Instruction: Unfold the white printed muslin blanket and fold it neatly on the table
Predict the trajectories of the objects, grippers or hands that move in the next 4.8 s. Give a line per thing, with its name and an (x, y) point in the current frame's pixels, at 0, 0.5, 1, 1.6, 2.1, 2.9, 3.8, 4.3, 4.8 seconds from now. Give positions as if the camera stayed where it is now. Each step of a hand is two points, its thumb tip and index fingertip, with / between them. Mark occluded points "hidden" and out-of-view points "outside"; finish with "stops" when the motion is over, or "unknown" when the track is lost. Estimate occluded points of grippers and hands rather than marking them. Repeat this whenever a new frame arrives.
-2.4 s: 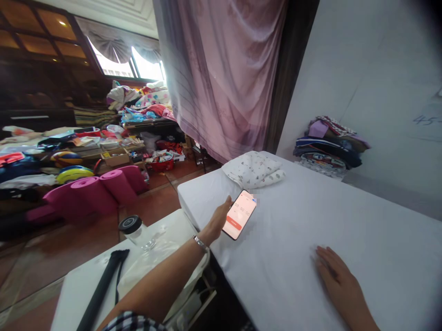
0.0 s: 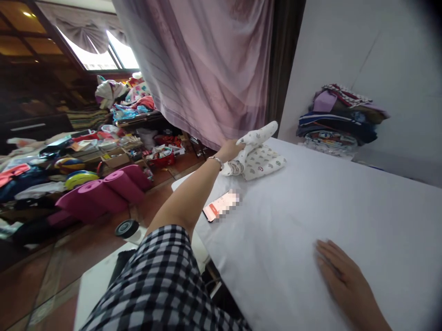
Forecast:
white printed muslin blanket: (247, 147) (314, 176) outside outside outside outside outside outside outside
left hand: (244, 146)/(243, 149) (324, 170)/(315, 174) (416, 303)/(397, 286) (429, 295)/(431, 273) outside/(425, 280) (318, 202)/(310, 197) (383, 224)/(377, 221) outside/(438, 244) (405, 312)/(398, 312)
right hand: (320, 262)/(315, 248) (355, 249)/(342, 232) outside outside outside unknown

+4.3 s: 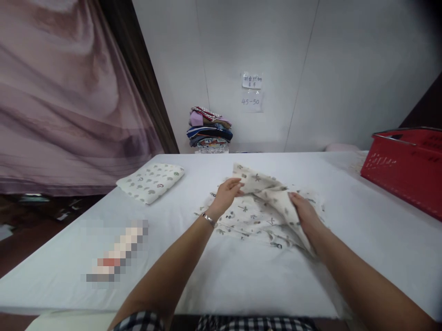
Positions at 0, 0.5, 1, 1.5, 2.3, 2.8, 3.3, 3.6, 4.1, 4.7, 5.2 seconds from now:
white printed muslin blanket: (262, 210) (264, 213) (258, 203) (254, 212) (273, 210) (272, 210) (254, 209) (259, 202) (260, 205) (254, 200) (261, 199)
left hand: (242, 185)/(242, 180) (245, 217)/(247, 220) (188, 172)/(193, 175) (191, 185)/(193, 178) (228, 187)/(229, 189) (225, 203)/(226, 203) (185, 191)/(189, 187) (191, 185)/(183, 173) (220, 190)/(218, 182) (271, 225)/(273, 215) (220, 197)/(221, 191)
right hand: (286, 195)/(283, 196) (297, 193)/(296, 188) (335, 182)/(338, 177) (292, 208)/(287, 201) (250, 202)/(247, 207) (252, 225)/(246, 207) (294, 222)/(287, 218) (300, 167)/(301, 172) (286, 173)/(286, 172) (310, 192)/(305, 184) (331, 184)/(331, 177)

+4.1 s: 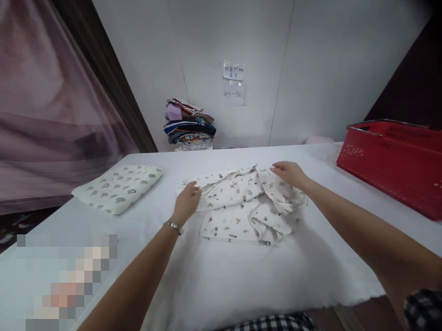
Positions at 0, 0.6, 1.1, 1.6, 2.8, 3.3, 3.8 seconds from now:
white printed muslin blanket: (247, 204) (241, 199) (248, 198) (243, 206) (248, 213) (243, 206) (242, 209)
left hand: (204, 192)/(200, 183) (259, 224)/(261, 212) (202, 200)/(203, 194) (188, 236)/(188, 231) (199, 248)/(204, 251) unknown
right hand: (272, 168)/(272, 167) (296, 186)/(290, 178) (314, 176)/(314, 170) (306, 191)/(308, 184) (255, 167)/(257, 172) (318, 164)/(317, 162) (295, 198)/(291, 189)

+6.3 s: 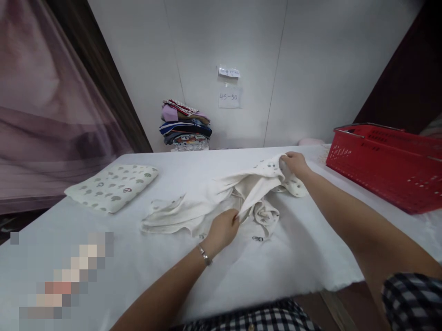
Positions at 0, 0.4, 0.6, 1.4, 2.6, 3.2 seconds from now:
white printed muslin blanket: (231, 200) (227, 200) (227, 200) (220, 214) (246, 205) (243, 195)
left hand: (238, 216)/(240, 222) (176, 182)/(178, 180) (155, 189)/(157, 185) (138, 217)/(135, 214) (216, 238)/(216, 222) (137, 196)/(136, 193)
right hand: (282, 157)/(283, 160) (288, 167)/(285, 168) (301, 167)/(299, 167) (276, 200)/(271, 188) unknown

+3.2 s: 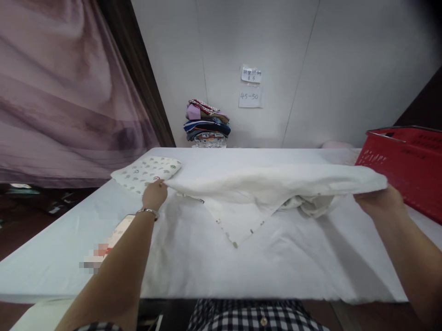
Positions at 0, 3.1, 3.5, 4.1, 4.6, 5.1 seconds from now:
white printed muslin blanket: (259, 191) (233, 221) (245, 222) (255, 218) (250, 219) (249, 198)
right hand: (371, 175)/(355, 167) (361, 187)/(361, 181) (300, 189)/(300, 187) (272, 226)/(265, 225) (293, 217)/(280, 205) (342, 152)/(346, 155)

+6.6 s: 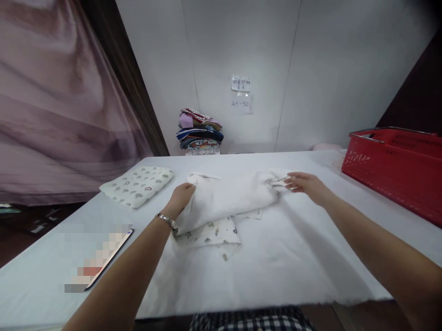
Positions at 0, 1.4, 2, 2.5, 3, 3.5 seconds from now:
white printed muslin blanket: (224, 204) (247, 206) (254, 205) (265, 213) (257, 217) (259, 216)
left hand: (195, 186)/(196, 190) (207, 219)/(208, 221) (252, 247)/(244, 212) (197, 203)/(187, 200) (182, 185)/(182, 177) unknown
right hand: (289, 179)/(287, 176) (313, 197)/(314, 192) (283, 199)/(273, 198) (291, 212)/(282, 205) (266, 245)/(258, 239) (267, 245)/(257, 242)

